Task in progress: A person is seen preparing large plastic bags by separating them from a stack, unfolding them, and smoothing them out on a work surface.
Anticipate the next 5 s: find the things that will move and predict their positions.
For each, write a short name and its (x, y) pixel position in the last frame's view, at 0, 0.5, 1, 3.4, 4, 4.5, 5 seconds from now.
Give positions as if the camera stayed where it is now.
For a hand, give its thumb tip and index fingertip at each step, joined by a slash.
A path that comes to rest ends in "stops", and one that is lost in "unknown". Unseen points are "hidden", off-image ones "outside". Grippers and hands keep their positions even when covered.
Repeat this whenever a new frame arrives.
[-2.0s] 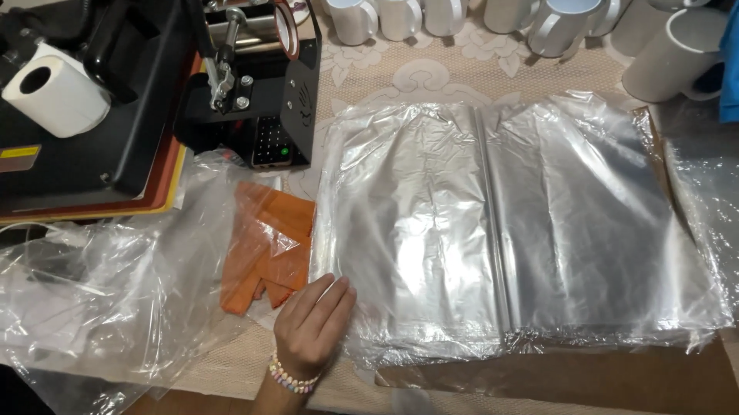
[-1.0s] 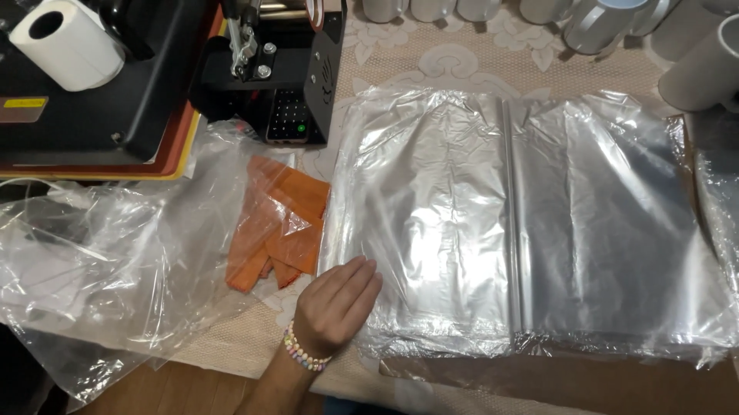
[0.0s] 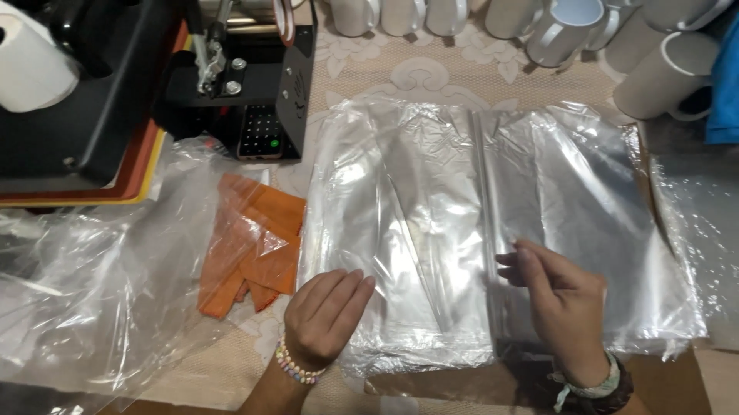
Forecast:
clear plastic bag: (445, 236) (589, 235) (596, 233) hidden hidden hidden hidden
clear plastic bag: hidden hidden hidden (401, 237) (399, 234) (417, 231) (531, 227)
left hand: (366, 278)/(371, 280) (367, 284)/(367, 280) (412, 283)/(410, 283) (378, 261)/(351, 221) (368, 264)/(387, 248) (385, 281)/(381, 257) (392, 278)/(390, 260)
right hand: (520, 257)/(512, 242) (721, 306)/(726, 309) (525, 341)/(556, 295) outside/(551, 411) (343, 209)/(375, 171) (404, 159)/(400, 172) (546, 151)/(537, 155)

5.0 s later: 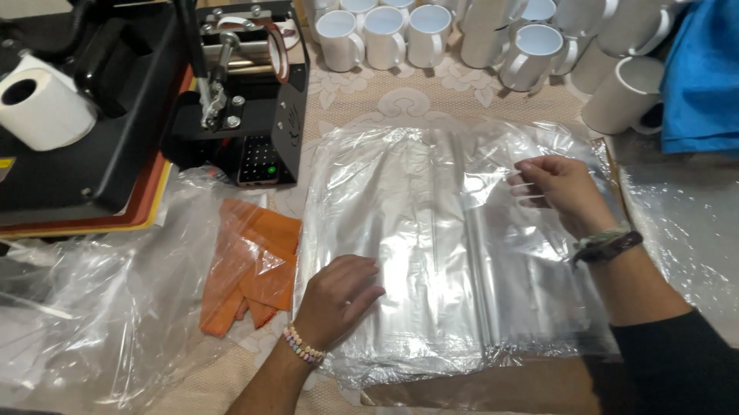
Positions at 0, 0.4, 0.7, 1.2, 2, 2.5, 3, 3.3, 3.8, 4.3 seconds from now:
clear plastic bag: (514, 236) (547, 243) (550, 239) (550, 239) (550, 239) hidden hidden hidden hidden hidden
clear plastic bag: hidden (395, 246) (395, 246) (389, 249) (419, 240) (549, 238) (553, 246) (552, 244) (557, 242) (554, 237)
left hand: (384, 289)/(382, 272) (368, 275)/(350, 243) (371, 273)/(342, 232) (368, 276)/(385, 266) (393, 317)/(376, 250) (398, 319)/(389, 260) (396, 315)/(390, 264) (400, 328)/(395, 274) (412, 288)/(410, 251) (515, 155)/(558, 100)
right hand: (522, 166)/(515, 169) (604, 184)/(609, 172) (542, 202)/(554, 168) (344, 227)/(368, 196) (409, 187)/(420, 198) (573, 182)/(576, 187) (596, 184)/(592, 178) (567, 141)/(562, 146) (577, 120)/(574, 121) (527, 162)/(529, 154)

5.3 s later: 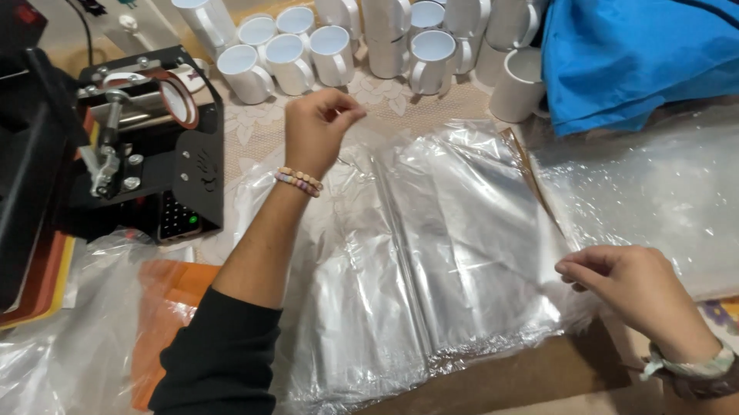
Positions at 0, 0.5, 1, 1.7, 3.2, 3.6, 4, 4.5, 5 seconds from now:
clear plastic bag: (462, 236) (473, 238) (483, 240) (476, 234) hidden hidden hidden hidden hidden
clear plastic bag: hidden hidden hidden (323, 275) (428, 253) (485, 231) (467, 245) stops
left hand: (366, 109)/(363, 110) (387, 94)/(387, 96) (491, 191)/(458, 126) (378, 371)/(372, 321) (310, 388)/(295, 318) (283, 369)/(291, 346) (282, 362)/(284, 347) (266, 363)/(270, 359) (363, 379)/(352, 317)
right hand: (562, 269)/(559, 274) (503, 351)/(517, 278) (585, 273)/(569, 281) (573, 289)/(594, 304) (494, 280)/(488, 285) (574, 308)/(573, 329) (520, 300)/(526, 300) (413, 348)/(390, 324) (387, 328)/(395, 320)

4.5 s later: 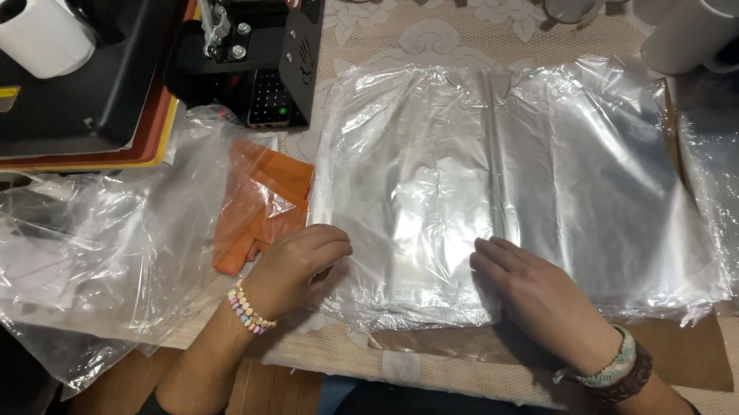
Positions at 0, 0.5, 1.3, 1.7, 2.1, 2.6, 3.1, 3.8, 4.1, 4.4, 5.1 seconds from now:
clear plastic bag: (410, 194) (410, 194) (426, 192) (588, 190) (597, 195) (606, 200) (615, 193) stops
clear plastic bag: hidden hidden hidden (410, 195) (410, 195) (410, 195) (410, 195) (410, 195) (410, 195) (413, 197) (452, 193)
left hand: (341, 260)/(346, 257) (429, 303)/(432, 241) (402, 233)/(397, 219) (360, 285)/(356, 222) (358, 282)/(356, 228) (352, 277)/(353, 234) (348, 267)/(351, 231) (363, 273)/(371, 249) (366, 280)/(375, 231) (368, 254)/(371, 246) (351, 214)/(328, 164)
right hand: (490, 287)/(470, 258) (475, 257)/(484, 252) (447, 219)/(454, 221) (711, 255)/(701, 267) (729, 282)/(717, 296) (486, 185)/(477, 147) (580, 106)/(601, 74) (390, 294)/(387, 239) (391, 279)/(386, 244) (395, 268)/(396, 251) (485, 216)/(485, 223)

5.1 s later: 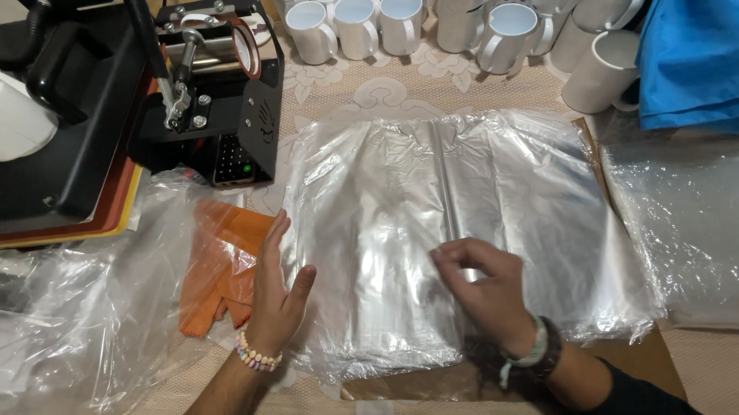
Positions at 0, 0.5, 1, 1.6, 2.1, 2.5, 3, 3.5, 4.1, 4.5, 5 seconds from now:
clear plastic bag: (404, 236) (528, 230) (525, 235) (523, 233) (537, 232) (529, 238) (525, 234) (526, 232) stops
left hand: (309, 267)/(287, 219) (415, 291)/(411, 244) (490, 235)/(484, 185) (549, 180)/(537, 143) (547, 180)/(534, 147) (549, 182)/(532, 147) (546, 181)/(535, 149) stops
right hand: (435, 257)/(436, 262) (599, 257)/(591, 267) (629, 259)/(642, 246) (611, 268)/(612, 250) (594, 179)/(587, 166) (543, 151)/(531, 144) (539, 132)/(543, 114) (541, 120)/(543, 95) (564, 121)/(570, 106) (540, 128)/(540, 121) (576, 98)/(572, 88)

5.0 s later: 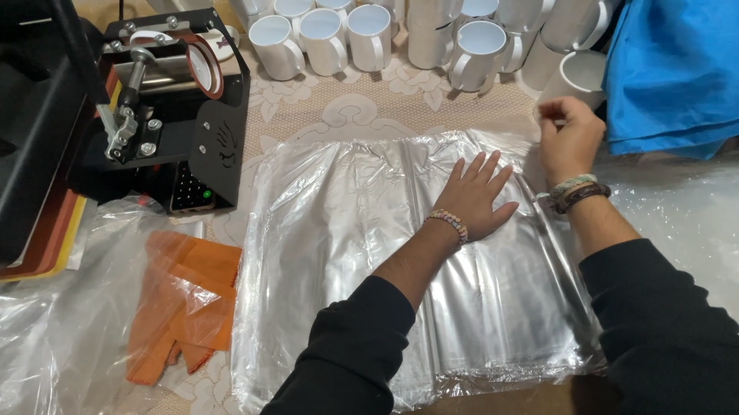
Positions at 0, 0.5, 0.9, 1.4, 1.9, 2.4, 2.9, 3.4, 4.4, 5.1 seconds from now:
left hand: (518, 205)/(509, 170) (509, 207)/(496, 162) (524, 208)/(495, 156) (523, 207)/(495, 155) (522, 207)/(494, 156) (518, 207)/(504, 159) (522, 214)/(510, 160) (283, 390)/(312, 310) (293, 341)/(297, 332) (277, 310)/(269, 280)
right hand: (544, 118)/(540, 109) (507, 182)/(497, 146) (518, 163)/(515, 126) (525, 147)/(539, 103) (491, 131)/(500, 143) (542, 181)/(573, 142) (531, 388)/(580, 340) (440, 357)/(444, 309) (332, 348)/(348, 342) (342, 330)/(353, 332)

